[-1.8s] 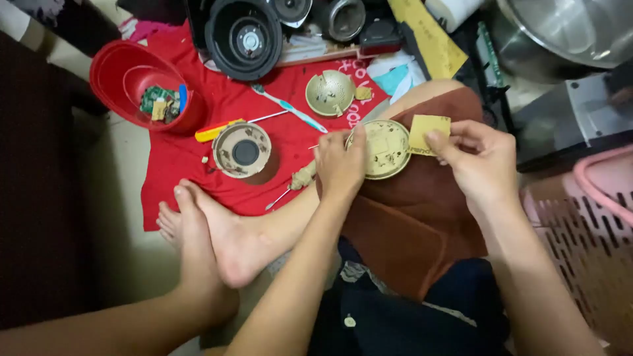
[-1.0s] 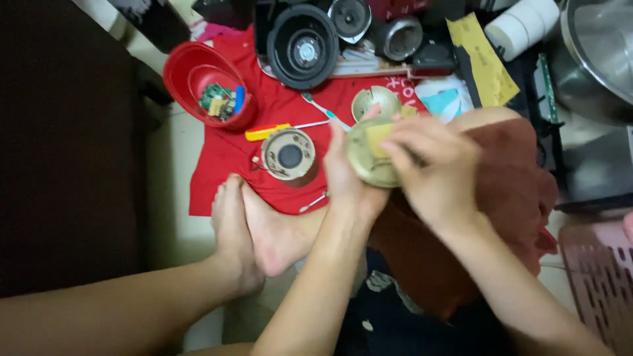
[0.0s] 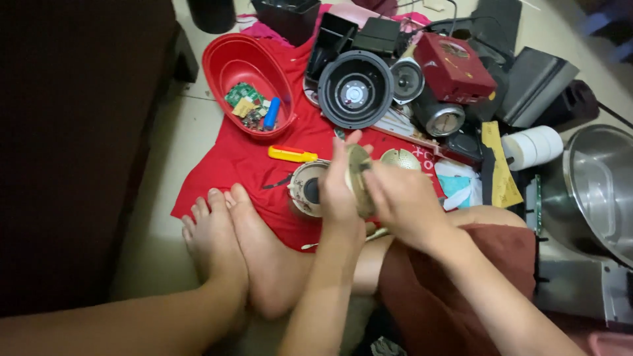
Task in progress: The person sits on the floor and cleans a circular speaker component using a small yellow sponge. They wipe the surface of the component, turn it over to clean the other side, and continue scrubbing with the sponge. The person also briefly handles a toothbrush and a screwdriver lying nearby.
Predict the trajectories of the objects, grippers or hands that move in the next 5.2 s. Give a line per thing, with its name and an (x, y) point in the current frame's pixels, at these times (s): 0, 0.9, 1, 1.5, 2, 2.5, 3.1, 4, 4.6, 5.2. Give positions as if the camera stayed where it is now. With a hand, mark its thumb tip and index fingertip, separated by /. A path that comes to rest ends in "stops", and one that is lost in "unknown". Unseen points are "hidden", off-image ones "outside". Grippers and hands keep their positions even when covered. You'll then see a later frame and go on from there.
round gold speaker cover: (359, 181) (358, 187) (354, 187) (353, 185) (354, 185) (349, 190) (367, 197) (358, 197) (357, 194) (370, 201)
small yellow sanding sponge piece: (365, 170) hidden hidden hidden (353, 186) hidden hidden hidden hidden hidden
left hand: (332, 139)/(354, 132) (345, 154)/(356, 150) (339, 156)/(351, 152) (339, 157)/(353, 151) (333, 157)/(352, 147) (340, 164)/(352, 149) (355, 159)/(370, 154) (350, 161)/(362, 173) (354, 155)/(369, 165) (358, 165)/(373, 163)
right hand: (367, 177)/(375, 189) (362, 188)/(365, 200) (353, 198)/(359, 210) (350, 192)/(359, 205) (349, 194)/(361, 209) (349, 175)/(361, 184) (374, 170)/(379, 176) (357, 180)/(363, 181) (366, 177)/(373, 186) (373, 173)/(378, 183)

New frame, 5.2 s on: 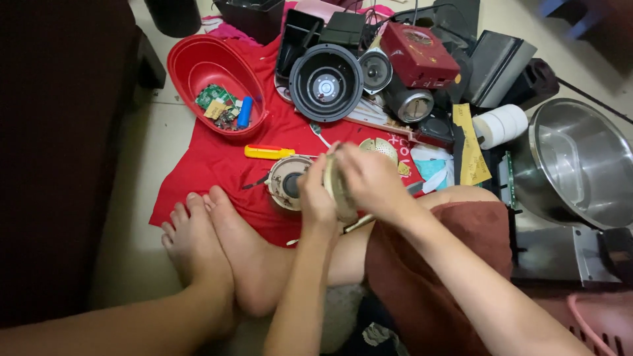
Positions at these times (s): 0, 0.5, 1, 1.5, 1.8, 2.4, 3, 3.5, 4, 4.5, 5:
round gold speaker cover: (338, 188) (339, 189) (336, 184) (340, 188) (342, 190) (343, 191) (349, 196) (353, 198) (351, 198) (339, 194) (331, 185)
left hand: (323, 153)/(339, 150) (325, 154)/(341, 150) (327, 157)/(340, 144) (331, 161)/(345, 147) (329, 158)/(345, 145) (327, 161)/(345, 148) (333, 164)/(345, 151) (338, 166)/(353, 155) (339, 167)/(354, 157) (328, 156)/(343, 154) (318, 153)/(340, 156)
right hand: (337, 158)/(344, 169) (336, 167)/(345, 179) (332, 179)/(345, 196) (336, 180)/(349, 199) (336, 183)/(350, 200) (349, 174)/(352, 178) (355, 168)/(364, 182) (357, 168)/(365, 186) (355, 179)/(357, 187) (336, 176)/(347, 185) (343, 163)/(350, 174)

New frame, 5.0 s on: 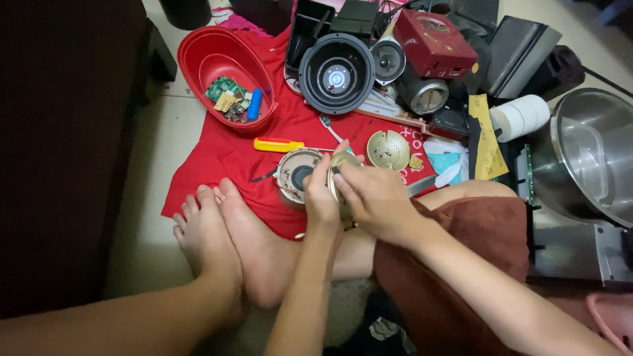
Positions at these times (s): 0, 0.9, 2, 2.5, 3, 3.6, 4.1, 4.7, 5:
round gold speaker cover: (342, 181) (353, 188) (349, 186) (350, 187) (346, 182) (356, 190) (353, 180) (354, 174) (353, 175)
small yellow sanding sponge piece: hidden hidden hidden (347, 141) (353, 142) (359, 143) (354, 182) (418, 174) (420, 168)
left hand: (330, 149)/(351, 152) (333, 155)/(349, 144) (333, 152)/(351, 150) (332, 153)/(348, 162) (329, 151)/(345, 164) (337, 150)/(352, 161) (327, 150)/(351, 134) (310, 144)/(348, 120) (310, 145)/(346, 120)
right hand: (354, 159)/(362, 170) (353, 157)/(363, 170) (350, 155)/(359, 165) (346, 148)/(357, 161) (347, 164)/(350, 166) (354, 151)/(363, 162) (364, 199)/(362, 201) (438, 167)/(427, 175) (444, 162)/(434, 170)

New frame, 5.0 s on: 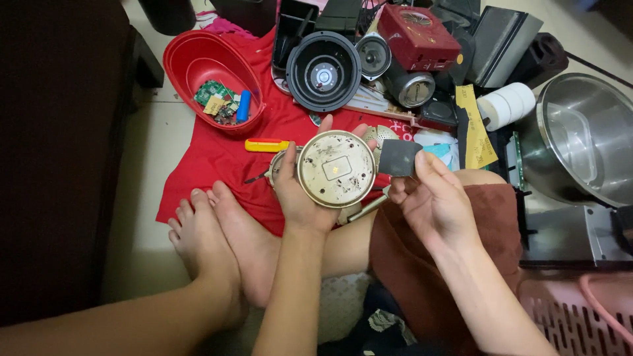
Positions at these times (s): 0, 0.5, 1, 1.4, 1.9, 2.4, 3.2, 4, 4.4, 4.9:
round gold speaker cover: (336, 169) (328, 167) (320, 164) (325, 166) (318, 168) (317, 168) (312, 167) (316, 167) stops
small yellow sanding sponge piece: (400, 158) (392, 163) (389, 151) (332, 179) (331, 177) (348, 169) (343, 170) (338, 189) (355, 172) (349, 174)
left hand: (290, 141)/(326, 115) (284, 145)/(314, 119) (274, 148)/(308, 125) (284, 146)/(322, 123) (281, 148)/(308, 126) (278, 151)/(300, 128) (272, 152)/(302, 125) (277, 150)/(309, 123) (285, 151)/(315, 125) (282, 150)/(313, 127)
right hand: (422, 152)/(413, 160) (409, 152)/(404, 153) (417, 140)/(404, 147) (327, 182)/(342, 178) (334, 174)/(340, 171) (349, 165)/(361, 165) (336, 173)/(356, 166) (334, 184)/(360, 173) (351, 169)/(377, 162) (344, 171)/(369, 164)

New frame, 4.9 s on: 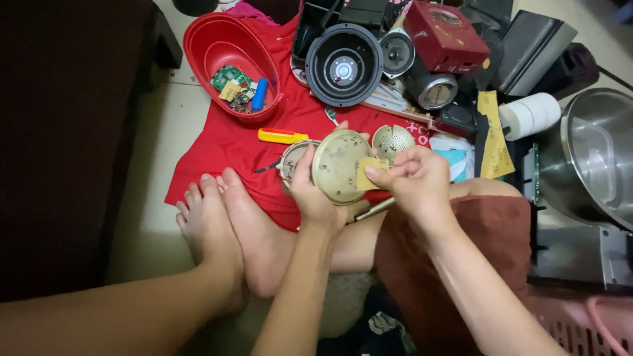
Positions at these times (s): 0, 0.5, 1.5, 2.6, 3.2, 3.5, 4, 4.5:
small yellow sanding sponge piece: (372, 174) (368, 178) (372, 176) (346, 186) (351, 178) (362, 162) (352, 169) (338, 176)
left hand: (307, 145)/(339, 123) (309, 148)/(343, 125) (312, 148)/(335, 133) (304, 145)/(326, 128) (310, 140)/(330, 129) (315, 145)/(338, 132) (323, 142)/(345, 135) (321, 140)/(351, 138)
right hand: (367, 170)/(394, 165) (364, 174)/(388, 169) (368, 171)/(393, 166) (339, 186)/(362, 182) (345, 177)/(370, 169) (361, 164)/(383, 157) (347, 170)/(360, 159) (336, 174)/(346, 162)

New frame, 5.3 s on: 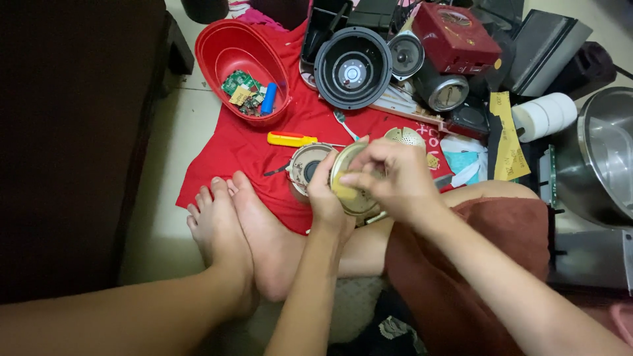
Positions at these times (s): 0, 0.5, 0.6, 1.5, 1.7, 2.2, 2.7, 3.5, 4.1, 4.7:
round gold speaker cover: (357, 179) (357, 180) (357, 181) (361, 182) (359, 180) (357, 183) (384, 185) (280, 117) (259, 95) (249, 85)
small yellow sanding sponge piece: (345, 186) (346, 188) (355, 180) (373, 164) (360, 182) (353, 190) (376, 182) (488, 185) (484, 183) (485, 179)
left hand: (329, 148)/(356, 146) (334, 150)/(355, 144) (335, 150)/(357, 144) (336, 149)/(359, 147) (334, 148)/(358, 143) (331, 151)/(356, 148) (365, 147)/(387, 151) (317, 122)/(308, 138) (305, 111)/(298, 130) (290, 99)/(284, 118)
right hand: (342, 182)/(350, 172) (345, 185)/(352, 175) (359, 175)/(364, 167) (375, 162)/(384, 155) (360, 177)/(365, 169) (350, 190)/(357, 180) (379, 180)/(385, 171) (494, 178)/(505, 186) (491, 176)/(501, 182) (491, 172)/(501, 178)

